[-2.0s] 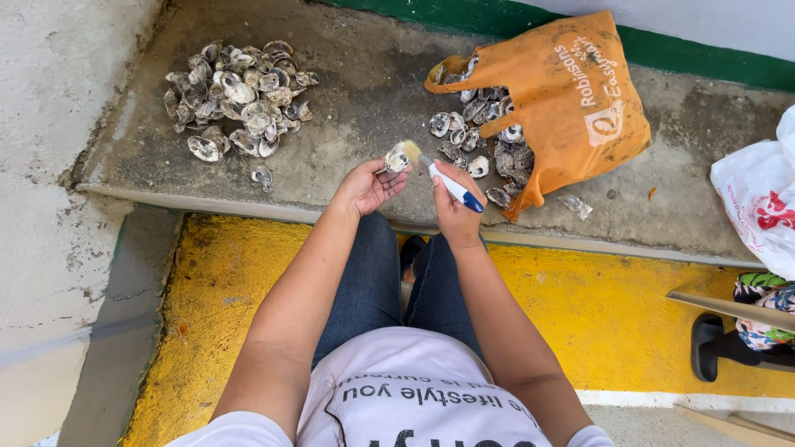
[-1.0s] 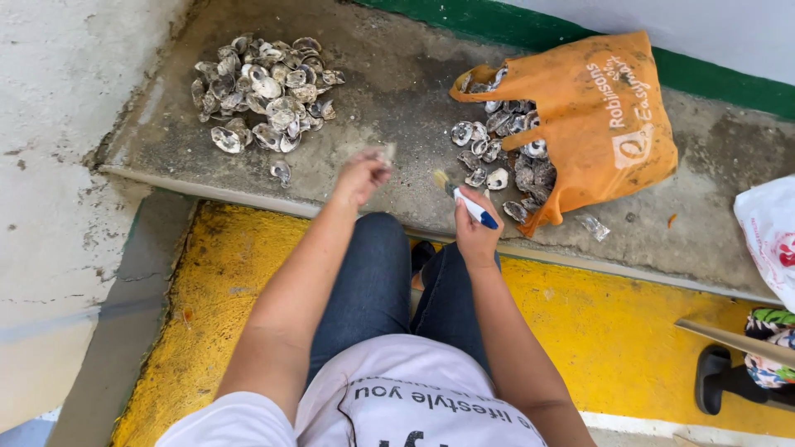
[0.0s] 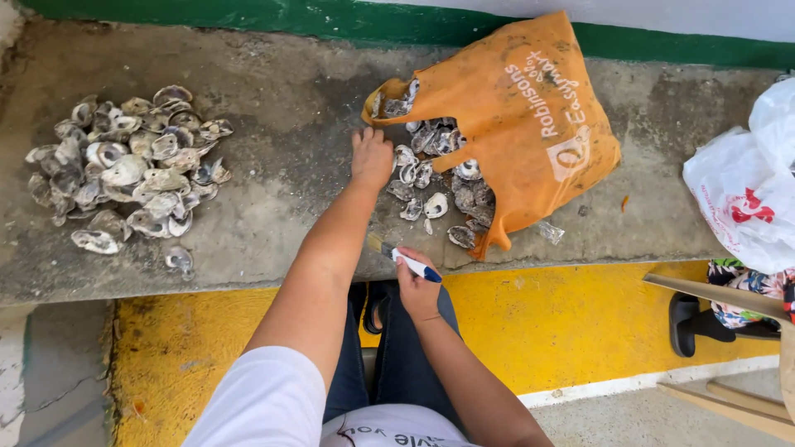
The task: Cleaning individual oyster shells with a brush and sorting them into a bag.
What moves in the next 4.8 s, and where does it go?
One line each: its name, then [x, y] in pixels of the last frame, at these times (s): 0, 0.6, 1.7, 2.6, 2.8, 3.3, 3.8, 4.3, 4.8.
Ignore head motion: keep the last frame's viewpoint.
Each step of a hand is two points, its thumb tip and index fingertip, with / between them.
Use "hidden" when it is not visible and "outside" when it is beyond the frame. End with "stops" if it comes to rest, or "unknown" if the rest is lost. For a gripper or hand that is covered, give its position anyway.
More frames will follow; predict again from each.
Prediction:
white and blue paintbrush: [405, 260] [429, 222] [383, 239] [388, 238] [380, 245] [381, 235] [377, 231] [389, 234] [372, 232]
round oyster shell with dark center: hidden [343, 211] [305, 301] [298, 314] [295, 319] [297, 321] [299, 317] [299, 318] [303, 313]
left hand: [386, 151]/[388, 146] [343, 199]/[340, 164] [339, 230]/[326, 187] [336, 228]/[315, 194] stops
right hand: [400, 260]/[401, 251] [427, 223]/[427, 215] [379, 243]/[380, 230] [379, 239]/[379, 227] [373, 245]/[371, 234] [370, 237]/[371, 223] [372, 231]/[373, 219] [378, 237]/[378, 223] [368, 235]/[367, 222]

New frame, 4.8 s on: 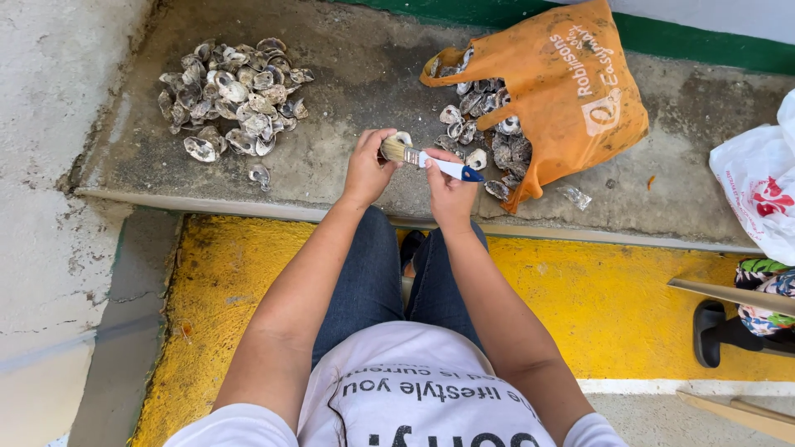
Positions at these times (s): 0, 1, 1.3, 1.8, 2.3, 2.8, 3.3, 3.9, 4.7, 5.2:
white and blue paintbrush: [432, 163] [426, 163] [434, 160] [440, 160] [440, 169] [447, 172] [443, 164] [432, 161] [439, 161] [424, 167]
left hand: [399, 164]/[393, 133] [395, 163]/[387, 130] [396, 165]/[387, 130] [399, 164]/[392, 128] [390, 165]/[394, 129] [391, 144]/[398, 149] [394, 157]/[396, 145] [387, 153]/[388, 144] stops

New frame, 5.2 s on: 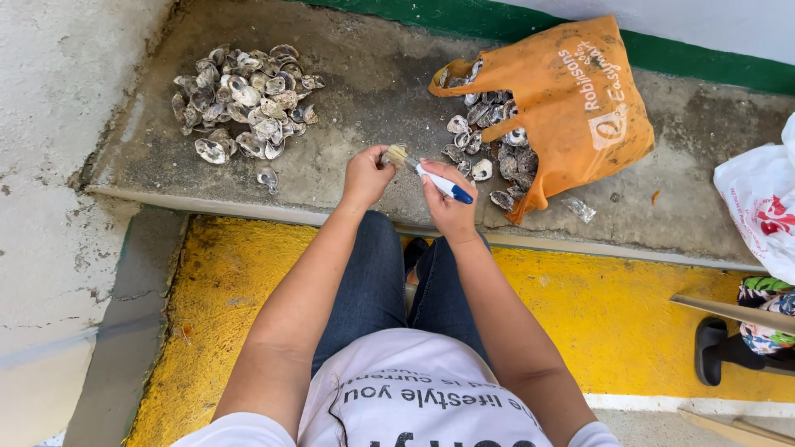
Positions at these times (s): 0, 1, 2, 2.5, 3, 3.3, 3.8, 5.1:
left hand: [395, 167]/[394, 155] [381, 163]/[389, 154] [380, 162]/[389, 154] [378, 160]/[388, 153] [385, 164]/[392, 155] [384, 164]/[392, 155] [380, 162]/[391, 156] [396, 172]/[396, 150]

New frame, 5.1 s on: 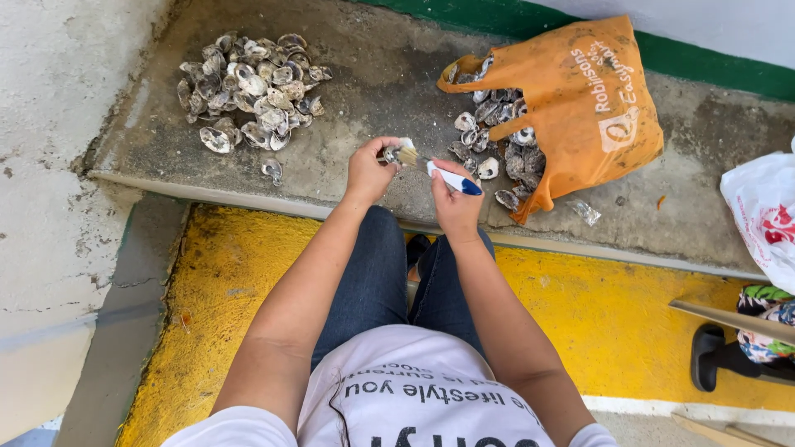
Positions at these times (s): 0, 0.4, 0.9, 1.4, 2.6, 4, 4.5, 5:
white and blue paintbrush: [440, 173] [447, 176] [444, 183] [459, 185] [433, 170] [458, 231] [467, 216] [460, 176]
small white oyster shell: [465, 122] [465, 122] [465, 122] [465, 122] [465, 122] [470, 142] [435, 131] [415, 146]
left hand: [400, 168]/[400, 145] [398, 169]/[397, 145] [407, 168]/[407, 145] [405, 173]/[407, 148] [385, 176]/[388, 146] [462, 151]/[469, 152] [426, 149]/[421, 141] [393, 139]/[412, 135]
right hand: [434, 174]/[436, 165] [437, 173]/[439, 164] [442, 185]/[442, 174] [451, 181]/[453, 172] [424, 174]/[424, 163] [455, 230]/[454, 225] [464, 214]/[466, 208] [454, 177]/[458, 166]

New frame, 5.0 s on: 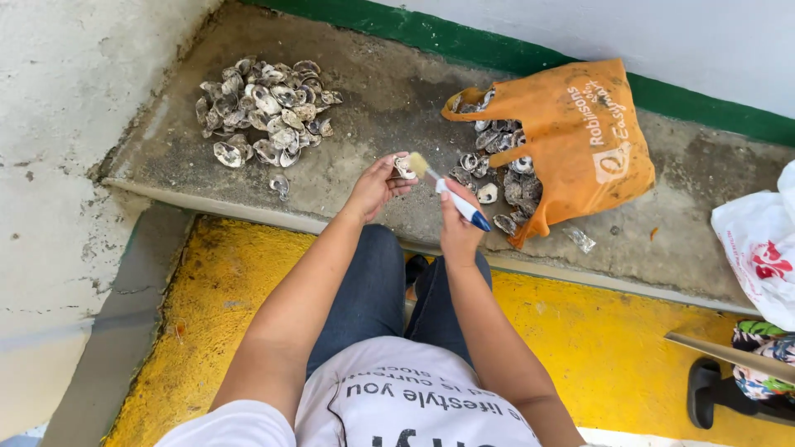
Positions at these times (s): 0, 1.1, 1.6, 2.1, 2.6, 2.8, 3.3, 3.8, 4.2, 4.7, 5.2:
white and blue paintbrush: [450, 194] [435, 205] [438, 206] [434, 201] [448, 201] [439, 204] [450, 202] [435, 204] [443, 196] [443, 198] [434, 208]
small white oyster shell: [405, 166] [397, 186] [399, 189] [398, 184] [394, 181] [400, 184] [403, 188] [387, 188] [384, 189] [388, 190] [392, 187]
left hand: [388, 160]/[407, 157] [380, 174]/[399, 172] [382, 173]/[401, 174] [383, 173]/[402, 172] [377, 173]/[395, 167] [383, 174]/[402, 171] [400, 204]/[403, 166] [394, 201]/[399, 169] [385, 197]/[391, 179] [387, 200]/[390, 179] [384, 192]/[387, 177]
right hand: [444, 195]/[447, 184] [429, 207]/[431, 196] [432, 205]/[431, 198] [426, 201]/[426, 190] [443, 200]/[443, 191] [436, 205]/[437, 197] [446, 202]/[447, 193] [430, 207]/[429, 197] [440, 197]/[440, 188] [439, 198]/[439, 189] [430, 211]/[432, 201]

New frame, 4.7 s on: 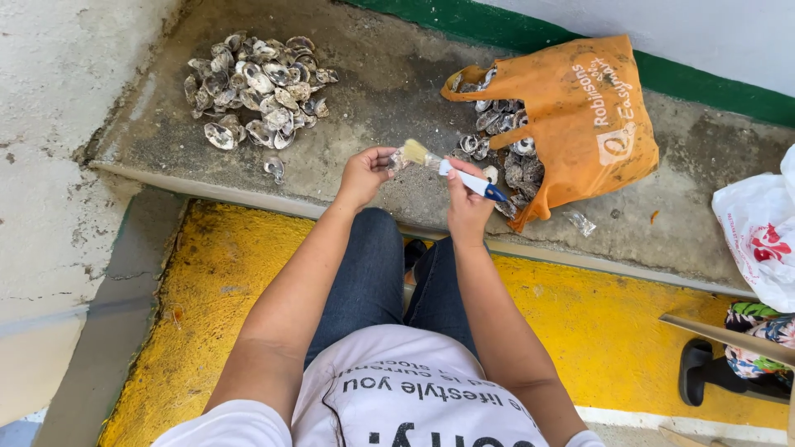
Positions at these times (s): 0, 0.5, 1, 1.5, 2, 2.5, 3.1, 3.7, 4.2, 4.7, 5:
white and blue paintbrush: [453, 171] [444, 182] [450, 178] [439, 181] [449, 177] [441, 181] [427, 187] [441, 178] [453, 169] [453, 170] [471, 167]
left hand: [393, 173]/[397, 151] [390, 165]/[393, 149] [390, 169]/[392, 150] [391, 164]/[394, 147] [386, 170]/[380, 123] [395, 165]/[384, 135] [389, 158]/[391, 142] [390, 162]/[391, 149] [393, 161]/[395, 148] [392, 164]/[394, 152] [397, 168]/[396, 156]
right hand: [450, 172]/[450, 163] [439, 184]/[441, 175] [444, 181]/[445, 169] [434, 184]/[436, 175] [441, 179]/[444, 167] [437, 181]/[438, 172] [422, 188]/[421, 177] [435, 179]/[437, 169] [450, 168]/[451, 160] [448, 170]/[449, 162] [468, 167]/[469, 158]

